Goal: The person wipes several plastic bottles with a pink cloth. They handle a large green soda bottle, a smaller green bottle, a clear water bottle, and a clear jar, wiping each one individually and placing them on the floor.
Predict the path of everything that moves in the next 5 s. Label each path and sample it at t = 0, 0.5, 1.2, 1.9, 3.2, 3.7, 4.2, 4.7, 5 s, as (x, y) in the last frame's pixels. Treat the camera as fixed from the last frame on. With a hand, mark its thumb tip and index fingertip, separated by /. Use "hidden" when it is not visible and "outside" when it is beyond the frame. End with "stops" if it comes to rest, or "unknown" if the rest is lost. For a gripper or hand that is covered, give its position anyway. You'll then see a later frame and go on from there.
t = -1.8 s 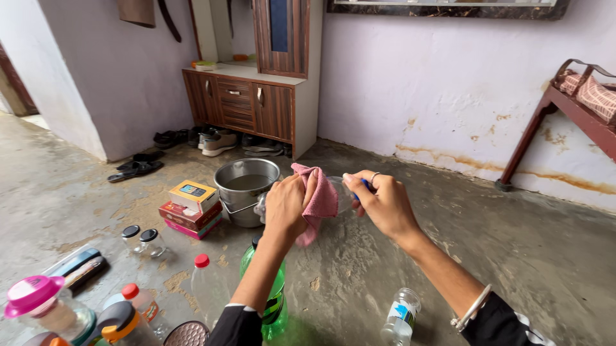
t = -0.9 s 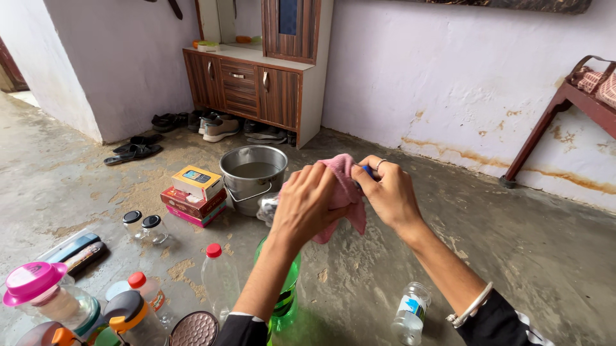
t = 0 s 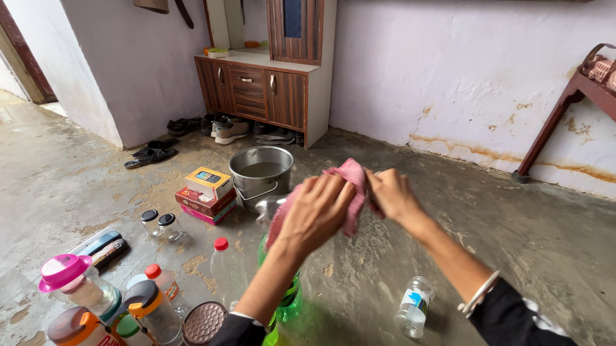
pink cloth: (348, 190) (346, 179) (334, 177) (373, 179) (367, 192) (365, 196) (390, 208) (396, 204) (374, 200)
clear water bottle with blue cap: (316, 200) (323, 178) (353, 183) (336, 180) (380, 192) (393, 174) (425, 162) (431, 169) (424, 169)
left hand: (339, 207)/(344, 179) (345, 206)/(338, 165) (312, 187)/(318, 166) (365, 204)/(362, 167) (373, 220)/(368, 162) (370, 218)/(344, 185) (378, 190)/(376, 193) (386, 197)/(399, 183) (361, 197)/(366, 190)
right hand: (366, 165)/(370, 197) (379, 152)/(376, 183) (392, 164)/(381, 187) (389, 157)/(384, 177) (403, 162)/(395, 168) (426, 139)/(409, 144) (454, 123)/(435, 131) (464, 129)/(432, 148) (457, 127)/(429, 144)

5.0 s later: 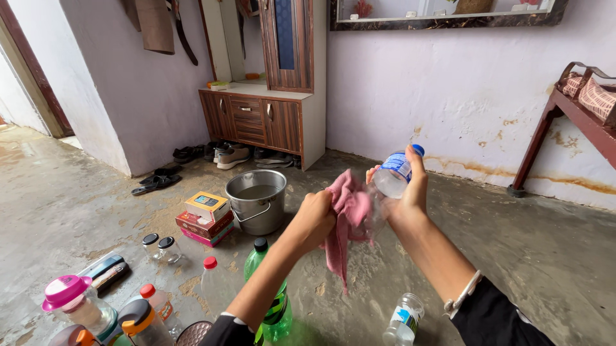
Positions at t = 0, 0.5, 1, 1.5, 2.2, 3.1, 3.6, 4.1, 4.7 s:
pink cloth: (346, 213) (339, 212) (359, 206) (360, 216) (342, 185) (321, 211) (326, 191) (326, 240) (320, 206)
clear water bottle with blue cap: (388, 185) (389, 188) (390, 178) (382, 183) (370, 171) (347, 189) (350, 184) (351, 187) (342, 185)
left hand: (334, 211)/(339, 205) (333, 205)/(331, 202) (369, 242)/(346, 225) (361, 257)/(333, 230) (366, 223)/(349, 220) (345, 222)/(332, 210) (342, 209)/(326, 200) (337, 227)/(347, 218) (311, 183)/(322, 181)
right hand: (411, 146)/(393, 162) (419, 158)/(392, 174) (417, 142)/(404, 152) (405, 149)/(387, 161) (379, 146)/(387, 145) (347, 175)/(350, 166) (349, 170)/(354, 162) (364, 184)/(345, 152) (324, 199)/(337, 164)

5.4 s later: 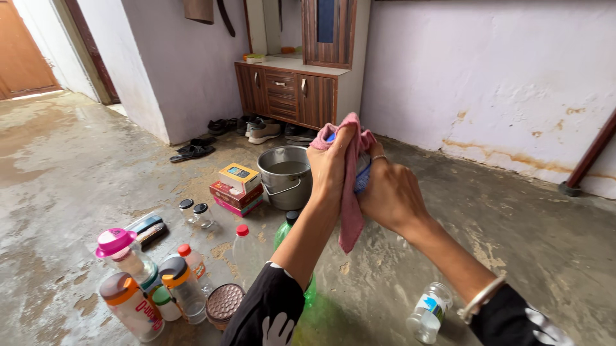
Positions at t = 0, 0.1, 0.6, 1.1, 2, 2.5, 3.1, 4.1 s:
pink cloth: (350, 173) (347, 175) (344, 189) (331, 183) (293, 271) (293, 266) (309, 266) (397, 257)
clear water bottle with blue cap: (363, 180) (363, 185) (364, 227) (359, 211) (361, 272) (331, 295) (331, 305) (331, 305)
left hand: (350, 123)/(349, 136) (349, 130)/(351, 139) (348, 149)/(352, 159) (315, 152)/(327, 155) (305, 257)/(313, 268) (300, 254)/(302, 257) (314, 248)/(318, 247) (401, 249)/(403, 251)
right hand: (364, 187)/(374, 154) (354, 200)/(365, 179) (355, 241)/(355, 217) (352, 226)/(368, 191) (344, 271)/(355, 251) (333, 304)/(333, 275) (365, 311)/(354, 269) (433, 292)/(445, 294)

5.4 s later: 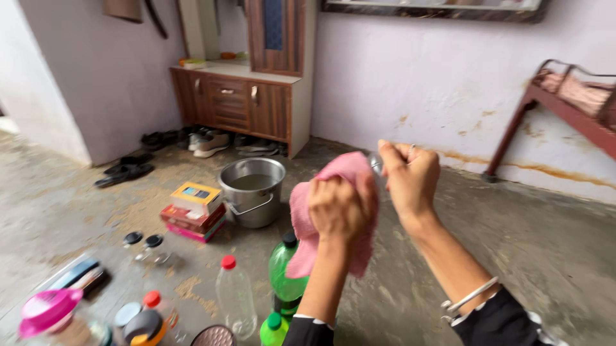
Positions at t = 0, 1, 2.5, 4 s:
pink cloth: (345, 192) (439, 175) (456, 233) (420, 186)
clear jar with blue and white label: (361, 175) (523, 168) outside (547, 178)
left hand: (370, 177)/(353, 187) (422, 192)/(445, 141) (498, 226)/(468, 169) (424, 163)/(425, 160)
right hand: (383, 141)/(386, 171) (470, 128)/(478, 154) (530, 135)/(505, 186) (510, 137)/(496, 161)

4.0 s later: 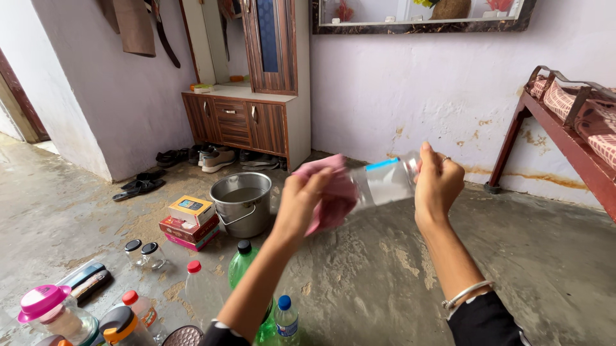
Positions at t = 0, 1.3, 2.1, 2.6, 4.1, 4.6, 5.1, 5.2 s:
pink cloth: (329, 194) (348, 226) (363, 232) (332, 202) (343, 224) (312, 209) (297, 207) (302, 207)
clear jar with blue and white label: (380, 183) (384, 197) (384, 195) (357, 183) (368, 189) (361, 188) (363, 178) (366, 175)
left hand: (328, 173)/(336, 171) (361, 206)/(362, 194) (387, 241)/(367, 207) (329, 213)/(322, 174) (350, 235)/(337, 178) (302, 179)/(338, 197) (285, 187)/(296, 204) (291, 186)/(303, 202)
right hand: (426, 146)/(416, 170) (415, 161)/(414, 174) (398, 154)/(400, 177) (377, 162)/(378, 176) (372, 185)/(371, 182) (374, 170)/(377, 173) (392, 165)/(390, 176) (394, 166)/(385, 176)

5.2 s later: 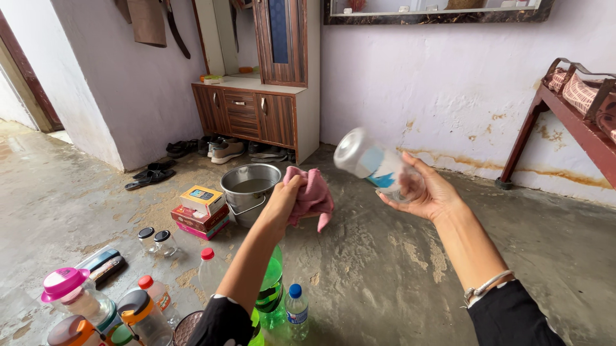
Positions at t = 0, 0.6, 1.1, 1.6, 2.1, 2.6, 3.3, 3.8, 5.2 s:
pink cloth: (311, 197) (334, 186) (340, 187) (341, 195) (339, 184) (351, 172) (329, 241) (342, 169) (339, 205)
clear jar with blue and white label: (376, 165) (408, 164) (422, 169) (355, 159) (366, 163) (381, 155) (367, 171) (373, 153) (377, 173)
left hand: (301, 176)/(312, 193) (326, 170)/(333, 179) (334, 171)/(342, 178) (361, 189)/(352, 164) (364, 206)/(334, 169) (341, 182)/(342, 151) (359, 235)/(354, 186) (329, 176)/(332, 148) (326, 191)/(337, 192)
right hand: (407, 156)/(396, 166) (415, 161)/(394, 165) (417, 168)/(393, 176) (375, 159)/(353, 174) (367, 163)/(368, 143) (380, 142)/(375, 146) (386, 167)/(367, 142) (373, 142)/(366, 145) (393, 153)/(382, 164)

